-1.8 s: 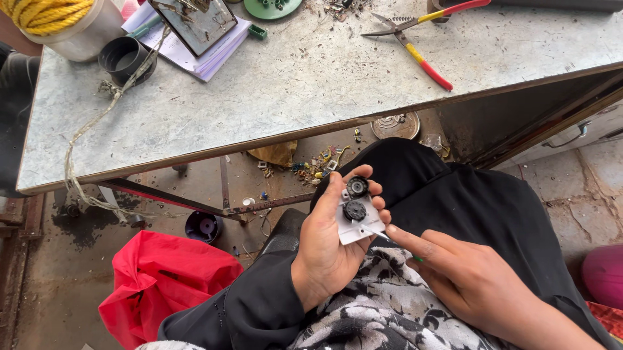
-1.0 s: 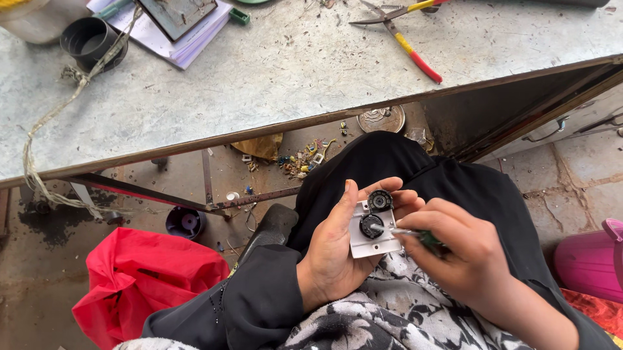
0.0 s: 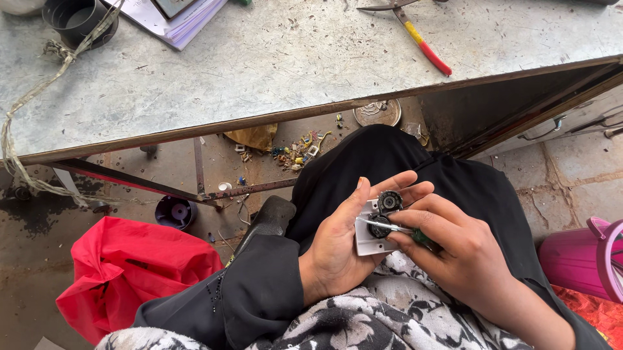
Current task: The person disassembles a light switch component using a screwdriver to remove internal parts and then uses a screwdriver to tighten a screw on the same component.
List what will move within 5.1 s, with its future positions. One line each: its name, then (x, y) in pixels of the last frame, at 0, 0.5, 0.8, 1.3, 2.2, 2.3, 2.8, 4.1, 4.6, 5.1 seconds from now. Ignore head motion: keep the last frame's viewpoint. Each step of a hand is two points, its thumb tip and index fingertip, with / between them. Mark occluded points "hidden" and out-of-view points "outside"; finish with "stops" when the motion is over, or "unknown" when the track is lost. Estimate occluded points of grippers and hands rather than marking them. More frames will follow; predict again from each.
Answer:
green-handled screwdriver: (409, 232) (403, 233) (410, 231) (433, 209) (430, 231) (427, 227) (443, 228) (464, 257) (422, 255) (415, 261)
small black rotary switch insert: (379, 227) (388, 222) (394, 219) (403, 215) (403, 213) (403, 212) (403, 211) (405, 214) (404, 211) hidden
left hand: (356, 174)/(412, 177) (366, 179)/(413, 183) (370, 182)/(408, 183) (379, 192)/(403, 188) (364, 178)/(403, 184) (362, 175)/(407, 183) (355, 172)/(409, 179) (367, 179)/(416, 182) (373, 191)/(412, 178) (382, 200)/(423, 197)
right hand: (394, 241)/(395, 219) (388, 244)/(391, 214) (397, 238)/(397, 218) (417, 220)/(409, 206) (408, 240)/(411, 206) (410, 237)/(411, 203) (421, 230)/(422, 204) (426, 247)/(425, 231) (412, 255)/(396, 219) (414, 268)/(401, 239)

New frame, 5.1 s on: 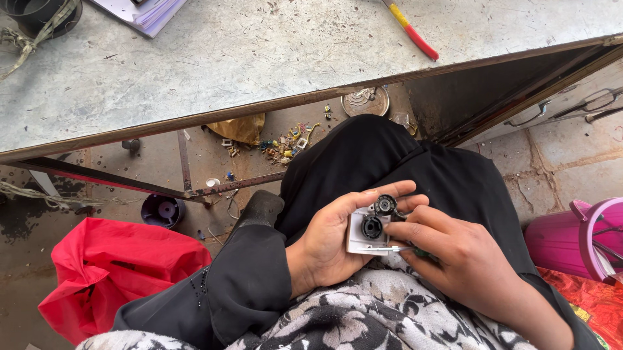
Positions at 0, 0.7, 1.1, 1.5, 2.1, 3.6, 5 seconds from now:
white light switch component: (371, 227) (359, 214) (270, 174) (262, 177) (266, 178) (273, 186) (247, 183)
green-handled screwdriver: (404, 250) (442, 211) (352, 41) outside (299, 187) (278, 208) (377, 171)
left hand: (369, 190)/(410, 185) (356, 171)/(386, 176) (256, 130)/(286, 127) (245, 139)/(271, 133) (244, 140)/(276, 132) (261, 147)/(289, 146) (217, 147)/(240, 137)
right hand: (403, 256)/(389, 228) (418, 217)/(421, 204) (335, 71)/(339, 57) outside (299, 200)/(289, 182) (303, 205)/(297, 195) (350, 156)/(317, 143)

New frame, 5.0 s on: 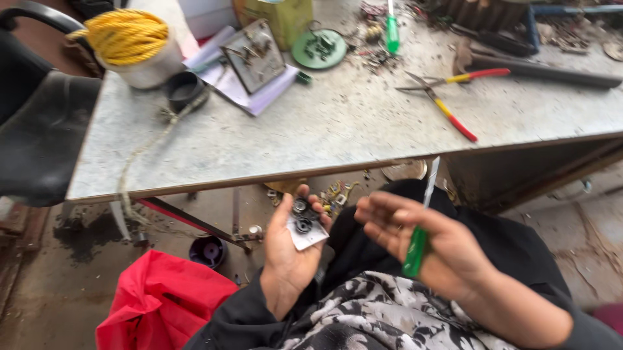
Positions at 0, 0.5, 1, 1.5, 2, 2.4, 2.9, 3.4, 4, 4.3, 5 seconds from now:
white light switch component: (305, 227) (313, 233) (311, 230) (350, 241) (397, 269) (405, 275) (406, 276) (401, 266) (385, 261) (307, 250) (351, 250)
green-handled screwdriver: (422, 226) (312, 63) (337, 96) (378, 220) (447, 238) (466, 268) (468, 259) (466, 263) (449, 250) (406, 233) (435, 265)
small black rotary switch insert: hidden hidden hidden hidden hidden hidden (429, 261) (424, 256) (420, 250) hidden hidden
left hand: (284, 194)/(302, 187) (300, 205)/(316, 203) (299, 201)/(315, 198) (333, 197)/(366, 201) (389, 226)/(420, 227) (396, 226)/(439, 232) (401, 232)/(435, 238) (406, 242)/(423, 232) (391, 241)/(403, 228) (307, 225)/(317, 214) (351, 228)/(369, 211)
right hand: (399, 210)/(370, 198) (302, 44)/(299, 44) (324, 64)/(314, 48) (364, 229)/(351, 206) (425, 253)/(422, 231) (440, 282)/(432, 264) (438, 260)/(428, 244) (443, 274)/(443, 248) (432, 254)/(431, 244) (400, 244)/(400, 238) (434, 278)/(415, 244)

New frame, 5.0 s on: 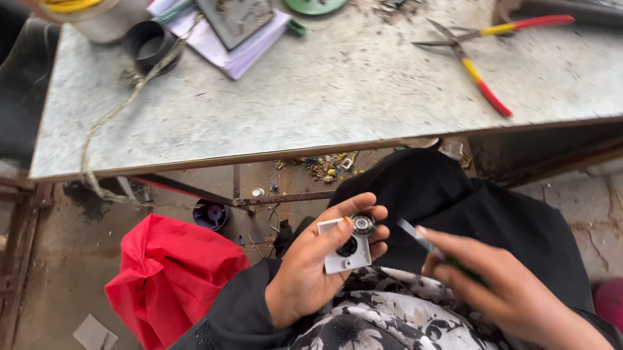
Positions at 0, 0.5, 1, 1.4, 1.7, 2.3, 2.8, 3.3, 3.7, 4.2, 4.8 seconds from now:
white light switch component: (346, 244) (384, 296) (398, 312) (399, 309) (405, 316) (389, 313) (409, 307) (411, 297) (409, 290) (395, 293) (384, 284)
green-handled screwdriver: (443, 257) (427, 302) (426, 303) (428, 295) (427, 304) (421, 302) (455, 283) (454, 273) (447, 263) (470, 288) (417, 269)
left hand: (345, 221)/(368, 199) (400, 295)/(411, 254) (411, 302)/(420, 272) (396, 271)/(408, 268) (410, 284)/(432, 282) (387, 274)/(413, 275) (413, 279)/(436, 274) (428, 283)/(446, 264) (430, 289)/(444, 258) (400, 267)/(420, 244) (384, 251)/(405, 237)
right hand: (441, 271)/(422, 232) (471, 349)/(443, 304) outside/(445, 311) outside/(446, 308) outside/(445, 315) outside/(433, 307) (440, 303)/(433, 282) (436, 289)/(437, 283) (430, 276)/(438, 275) (457, 304)/(443, 253) (454, 324)/(425, 271)

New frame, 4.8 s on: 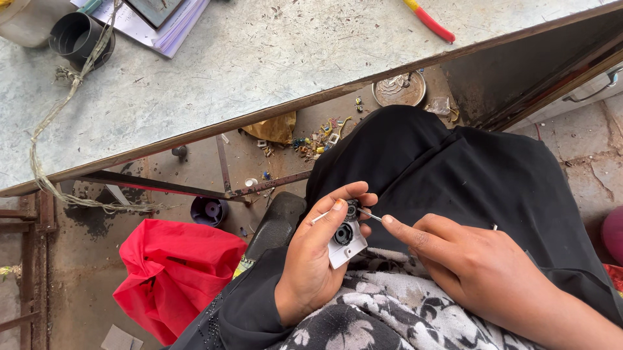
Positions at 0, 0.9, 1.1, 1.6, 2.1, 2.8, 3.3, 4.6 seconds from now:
green-handled screwdriver: (379, 219) (377, 221) (376, 221) (368, 222) (382, 223) (381, 231) (388, 247) (399, 241)
left hand: (339, 204)/(361, 188) (337, 202)/(361, 193) (336, 203)/(361, 196) (335, 201)/(358, 196) (337, 198)/(363, 198) (341, 205)/(368, 211) (369, 227)/(369, 219) (374, 235)/(381, 218)
right hand: (420, 266)/(386, 219) (417, 254)/(385, 223) (418, 251)/(387, 224) (404, 248)/(378, 222) (427, 256)/(389, 224) (422, 264)/(387, 232) (404, 263)/(378, 229) (416, 251)/(386, 227)

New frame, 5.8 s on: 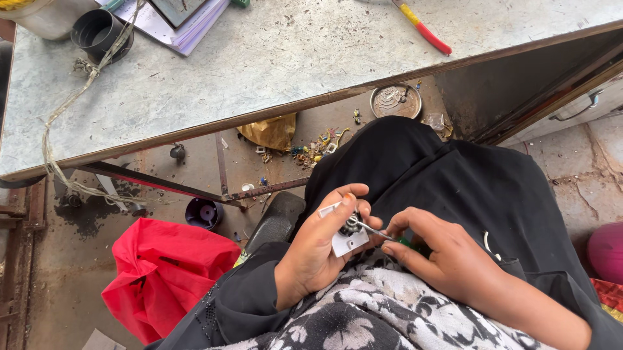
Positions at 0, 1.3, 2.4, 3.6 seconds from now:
green-handled screwdriver: (395, 240) (395, 239) (378, 231) (382, 228)
left hand: (350, 199)/(365, 190) (327, 183)/(367, 187) (368, 228)/(360, 195) (368, 239)/(376, 212)
right hand: (388, 252)/(392, 234) (385, 250)/(376, 222) (395, 259)/(384, 236) (405, 256)/(393, 226)

